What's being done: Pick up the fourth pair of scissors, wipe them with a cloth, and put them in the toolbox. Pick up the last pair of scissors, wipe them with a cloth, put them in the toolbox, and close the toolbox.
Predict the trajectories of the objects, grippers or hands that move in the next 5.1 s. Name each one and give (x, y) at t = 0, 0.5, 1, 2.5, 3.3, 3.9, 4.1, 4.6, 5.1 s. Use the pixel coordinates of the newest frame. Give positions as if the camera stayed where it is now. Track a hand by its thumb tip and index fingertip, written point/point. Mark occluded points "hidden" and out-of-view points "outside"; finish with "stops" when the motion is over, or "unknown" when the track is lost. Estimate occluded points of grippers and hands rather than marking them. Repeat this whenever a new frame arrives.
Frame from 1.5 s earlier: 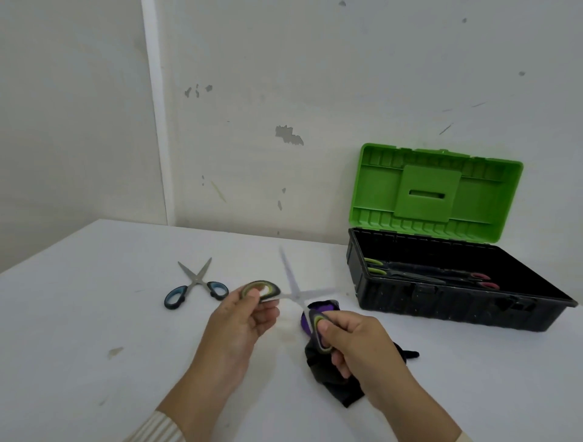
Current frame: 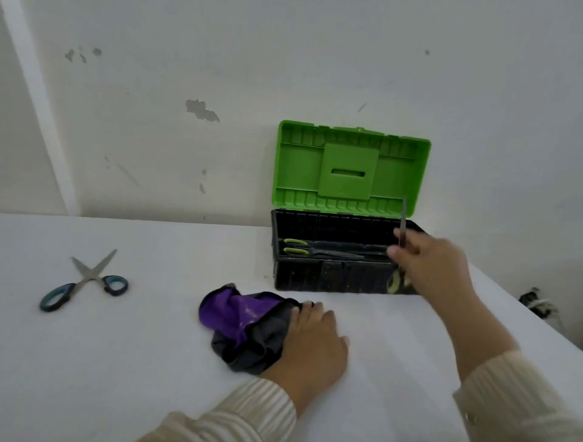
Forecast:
green-and-grey-handled scissors: (401, 255) (375, 251) hidden (368, 260) stops
blue-and-grey-handled scissors: (90, 277) (90, 277) (90, 277) (185, 293) (201, 320) (199, 322) (202, 321) stops
purple and black cloth: (248, 325) (248, 325) (248, 325) (225, 338) (224, 338) (225, 341) (225, 338) (233, 334) (232, 330)
left hand: (343, 331)/(330, 307) (341, 314)/(325, 287) (329, 310)/(324, 290) (164, 321)/(167, 311) (186, 325)/(174, 345) (186, 325)/(176, 343) (185, 324)/(171, 343) (185, 327)/(176, 341) (186, 328)/(167, 349)
right hand: (389, 246)/(391, 237) (383, 255)/(383, 256) (359, 227)/(353, 227) (204, 311)/(199, 322) (199, 305)/(190, 304) (199, 310)/(191, 306) (202, 307)/(195, 302) (213, 304)/(201, 306) (217, 299)/(209, 296)

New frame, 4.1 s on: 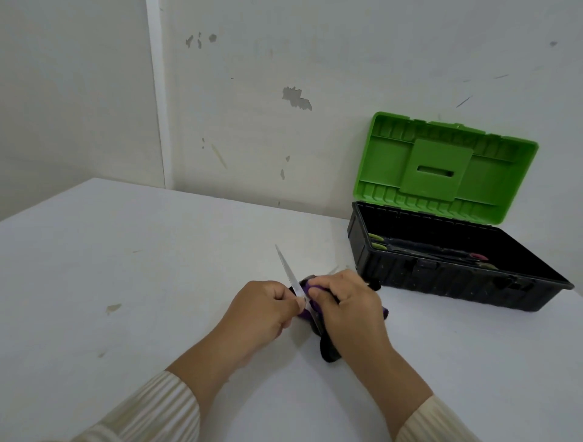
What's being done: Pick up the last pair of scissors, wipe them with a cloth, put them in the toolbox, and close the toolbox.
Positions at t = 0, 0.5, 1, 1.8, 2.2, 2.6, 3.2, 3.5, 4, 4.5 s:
blue-and-grey-handled scissors: (303, 300) (305, 302) (305, 303) (298, 281) (274, 279) (294, 288) (298, 290) (299, 291) (298, 290) (294, 281)
purple and black cloth: (323, 319) (334, 316) (329, 313) (335, 319) (334, 314) (338, 314) (322, 315) (328, 317) (331, 315) (343, 307)
left hand: (303, 300)/(295, 314) (302, 302)/(296, 313) (304, 304)/(293, 319) (277, 272)/(280, 278) (276, 277)/(279, 284) (291, 292)/(300, 305) (291, 290)/(298, 299) (292, 293)/(299, 302) (292, 291)/(297, 303) (286, 280)/(292, 293)
right hand: (315, 287)/(308, 281) (328, 285)/(320, 285) (327, 281)/(320, 277) (315, 297)/(323, 315) (342, 292)/(335, 298) (305, 287)/(296, 284) (310, 283)/(304, 277) (311, 286)/(305, 279) (311, 288)/(306, 282) (363, 265)/(356, 259)

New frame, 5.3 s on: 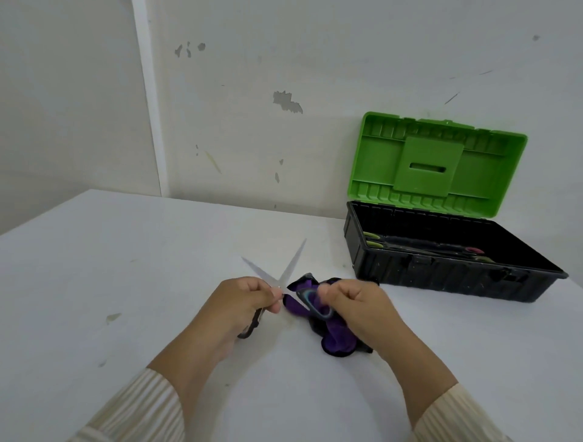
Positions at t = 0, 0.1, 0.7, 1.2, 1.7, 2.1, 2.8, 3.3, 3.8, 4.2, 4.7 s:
blue-and-grey-handled scissors: (281, 288) (281, 291) (292, 298) (297, 297) (296, 303) (292, 300) (302, 303) (293, 288) (262, 281) (295, 300) (298, 297)
purple and black cloth: (330, 321) (338, 305) (323, 318) (323, 312) (339, 306) (335, 307) (341, 304) (333, 309) (328, 312) (320, 307) (327, 302)
left hand: (280, 290)/(278, 305) (280, 292)/(275, 305) (293, 300)/(286, 313) (295, 300)/(287, 314) (295, 306)/(282, 316) (293, 306)/(284, 317) (299, 306)/(285, 320) (281, 284)/(288, 296) (261, 275)/(262, 280) (296, 314)/(299, 309) (290, 310)/(302, 300)
right hand: (321, 288)/(325, 307) (353, 275)/(343, 272) (308, 288)/(298, 283) (312, 282)/(303, 277) (360, 263)/(351, 256) (301, 291)/(293, 289) (364, 262)/(354, 257) (314, 304)/(314, 317) (327, 323)/(311, 307) (314, 292)/(304, 281) (304, 285)/(295, 278)

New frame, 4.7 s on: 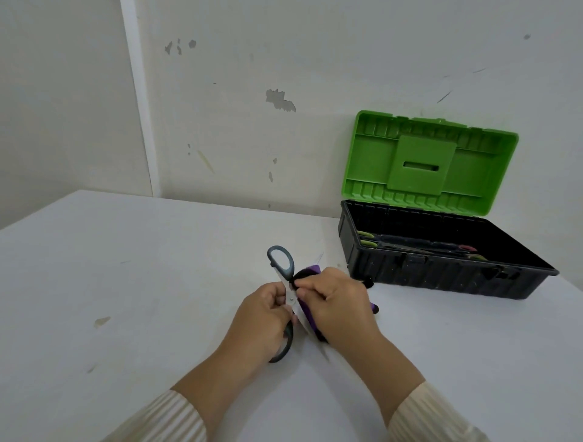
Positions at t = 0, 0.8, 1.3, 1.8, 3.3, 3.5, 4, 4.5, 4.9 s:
blue-and-grey-handled scissors: (291, 298) (289, 297) (292, 298) (287, 296) (271, 277) (292, 260) (311, 281) (446, 298) (505, 224)
purple and black cloth: (321, 303) (342, 300) (321, 304) (343, 297) (313, 322) stops
left hand: (284, 311)/(296, 301) (286, 313)/(303, 303) (284, 311)/(304, 296) (283, 310)/(304, 302) (237, 258)/(237, 246) (274, 288)/(285, 285) (306, 315)/(313, 313) (408, 331)/(400, 298) (436, 314)/(410, 287)
right hand: (297, 286)/(288, 279) (292, 300)/(284, 305) (306, 286)/(296, 282) (295, 300)/(286, 298) (301, 299)/(292, 295) (311, 289)/(304, 283) (309, 275)/(315, 265) (437, 291)/(430, 286) (500, 227)/(500, 231)

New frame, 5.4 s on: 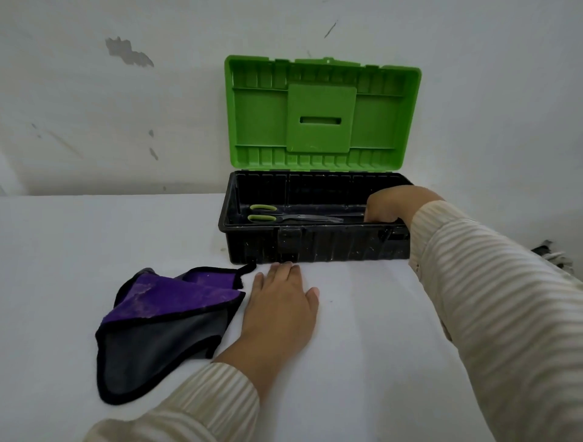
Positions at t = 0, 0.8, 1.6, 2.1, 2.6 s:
black toolbox with green lid: (322, 169) (326, 166) (318, 156) (332, 146) (339, 185)
left hand: (312, 282)/(295, 256) (291, 252)/(295, 231) (274, 77)/(264, 48) (278, 103)/(260, 113) (279, 255)/(263, 213)
right hand: (367, 226)/(375, 228) (306, 251)/(304, 238) (315, 72)/(319, 48) (329, 112)/(344, 102) (326, 216)/(325, 180)

